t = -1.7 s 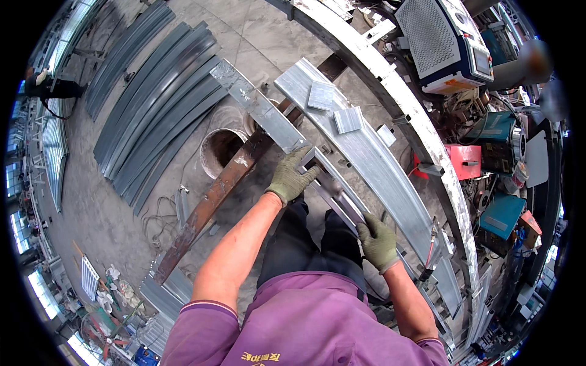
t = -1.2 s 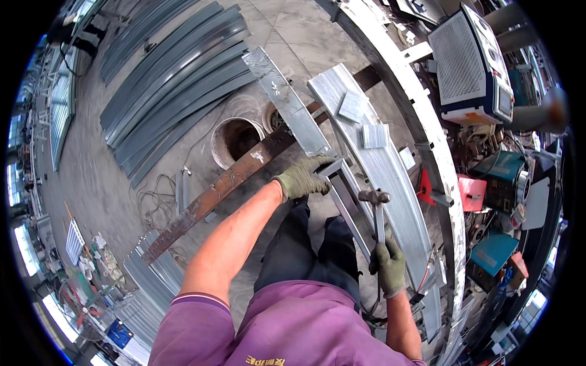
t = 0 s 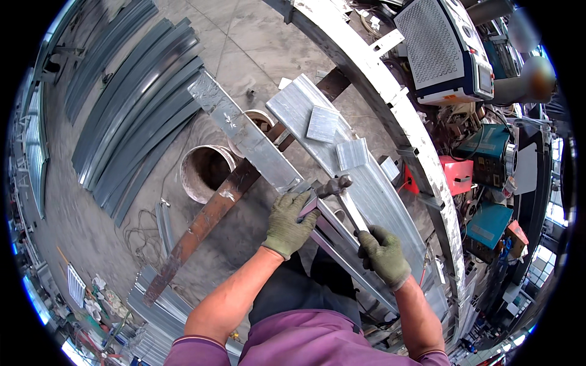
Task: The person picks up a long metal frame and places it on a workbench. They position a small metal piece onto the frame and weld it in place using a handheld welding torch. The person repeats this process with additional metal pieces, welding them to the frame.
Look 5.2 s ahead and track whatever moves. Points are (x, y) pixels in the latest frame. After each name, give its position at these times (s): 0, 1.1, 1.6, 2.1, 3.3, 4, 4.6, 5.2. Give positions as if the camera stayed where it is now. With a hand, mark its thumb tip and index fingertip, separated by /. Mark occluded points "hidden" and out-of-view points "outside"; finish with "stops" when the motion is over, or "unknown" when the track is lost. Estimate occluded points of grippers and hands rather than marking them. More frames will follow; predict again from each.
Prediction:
steel hammer with metal handle: (353, 212) (387, 209) stops
silver handheld welding torch: (437, 267) (437, 267) (422, 265) (422, 285) (401, 262) (417, 255) (426, 243) (427, 247)
left hand: (316, 213)/(309, 193) (289, 203)/(288, 188) (292, 198)/(280, 181) (306, 207)/(296, 187) (319, 201)/(303, 198) (306, 206)/(294, 194) (296, 205)/(291, 193) (307, 207)/(303, 196)
right hand: (365, 233)/(359, 237) (416, 286)/(427, 282) (415, 271)/(415, 269) (409, 297)/(410, 294) (381, 272)/(389, 270) (402, 260)/(406, 265) (414, 251)/(416, 253) (382, 222)/(391, 208)

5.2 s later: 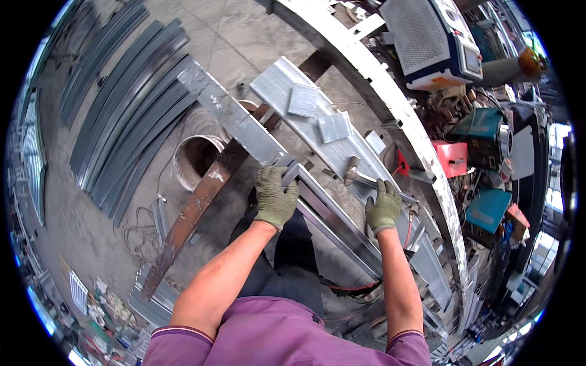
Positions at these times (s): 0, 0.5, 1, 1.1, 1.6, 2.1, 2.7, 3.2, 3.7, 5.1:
steel hammer with metal handle: (371, 182) (366, 170) (333, 196) (334, 199) (342, 199) (367, 178) (365, 171) (323, 190) (324, 190) (368, 172)
right hand: (373, 198)/(380, 184) (369, 180)/(375, 175) (339, 211)/(343, 203) (337, 212)/(342, 203) (347, 212)/(354, 203) (368, 185)/(375, 179) (364, 179)/(370, 175) (330, 200)/(332, 192) (329, 202)/(332, 193) (365, 177)/(371, 171)

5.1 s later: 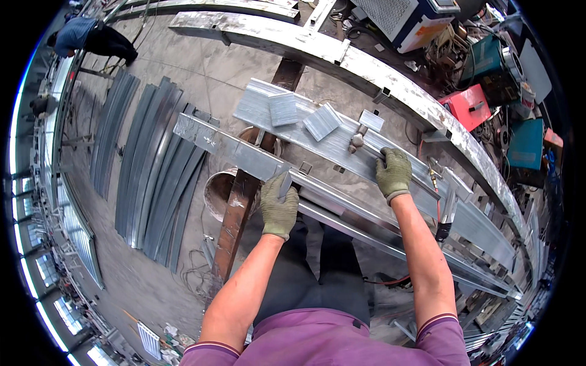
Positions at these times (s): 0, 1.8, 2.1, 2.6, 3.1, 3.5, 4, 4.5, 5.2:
steel hammer with metal handle: (377, 154) (389, 156) stops
silver handheld welding torch: (453, 184) (453, 184) (451, 185) (472, 221) (353, 236) (346, 226) stops
left hand: (292, 190)/(285, 174) (291, 189)/(280, 175) (287, 189)/(280, 175) (293, 189)/(285, 175) (303, 187)/(293, 172) stops
right hand: (378, 160)/(383, 151) (420, 218)/(436, 206) (442, 207)/(445, 207) (451, 239)/(453, 235) (339, 267)/(346, 249) (330, 257)/(337, 238) (327, 253)/(334, 234) stops

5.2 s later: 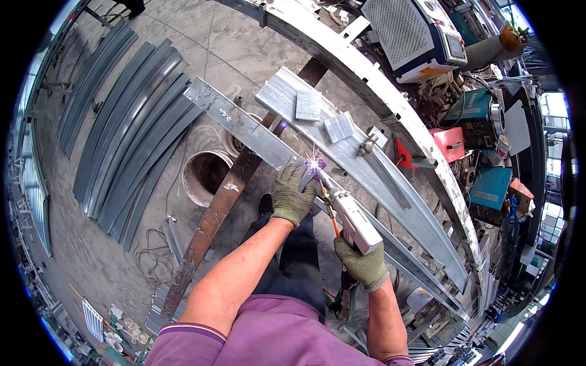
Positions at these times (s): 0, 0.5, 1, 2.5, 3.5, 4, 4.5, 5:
silver handheld welding torch: (353, 220) (354, 222) (354, 224) (372, 235) (401, 231) (401, 216) (403, 207) (391, 214)
left hand: (311, 181)/(304, 166) (311, 181)/(304, 165) (312, 181)/(304, 167) (307, 203)/(293, 181) (315, 199)/(297, 199) (315, 195)/(295, 202) (338, 199)/(306, 193) (341, 206)/(309, 191)
right hand: (337, 245)/(344, 226) (338, 246)/(346, 227) (338, 247)/(345, 230) (357, 263)/(363, 249) (394, 254)/(396, 241) (397, 239)/(397, 230) (398, 235)/(399, 227) (382, 245)/(385, 237)

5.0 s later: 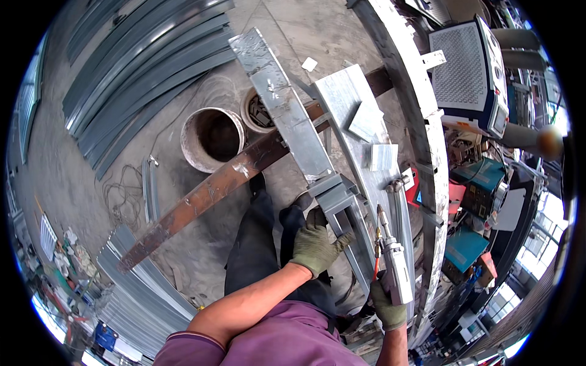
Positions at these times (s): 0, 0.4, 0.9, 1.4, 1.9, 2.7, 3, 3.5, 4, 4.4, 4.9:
steel hammer with metal handle: (401, 212) (401, 212) (401, 212) hidden hidden (396, 201) (394, 200) (410, 222) (396, 234) (365, 227) (361, 225)
silver handheld welding torch: (394, 264) (385, 271) (422, 276) (424, 194) (393, 179) (382, 170) stops
left hand: (353, 237)/(326, 206) (348, 238)/(326, 208) (339, 239)/(313, 220) (336, 205)/(305, 197) (346, 207)/(324, 198) (342, 206)/(319, 198) (339, 204)/(323, 193) (344, 205)/(316, 193) (340, 206)/(305, 193) (336, 210)/(305, 197) (335, 210)/(308, 198)
right hand: (373, 286)/(378, 279) (363, 293)/(369, 284) (408, 302)/(412, 286) (417, 228)/(416, 209) (393, 206)/(387, 200) (390, 216)/(392, 209) (393, 214)/(394, 209) (405, 233)/(404, 233) (397, 256)/(399, 244) (371, 247)/(376, 228) (370, 243)/(374, 226)

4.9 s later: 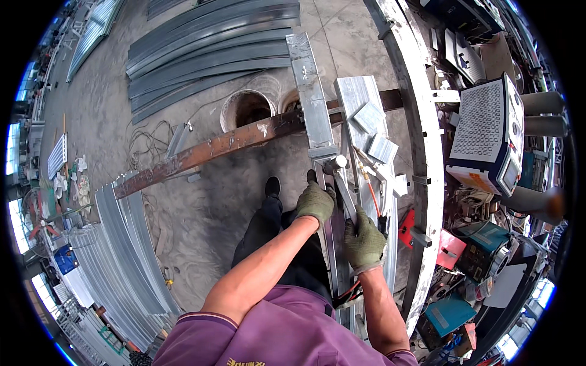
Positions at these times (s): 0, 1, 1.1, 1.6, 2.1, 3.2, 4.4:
steel hammer with metal handle: (346, 199) (372, 210) (365, 213) (375, 204) (369, 184) (367, 191) (382, 245)
left hand: (328, 190)/(308, 176) (336, 213)/(325, 209) (335, 214)/(327, 208) (337, 213)/(329, 206) (336, 215)/(322, 205) (334, 212)/(314, 203) (346, 225)/(303, 214)
right hand: (351, 224)/(359, 208) (377, 222)/(383, 209) (374, 221)/(380, 206) (378, 202)/(381, 193) (380, 188)/(383, 178) (372, 200)/(378, 187) (382, 258)/(389, 252)

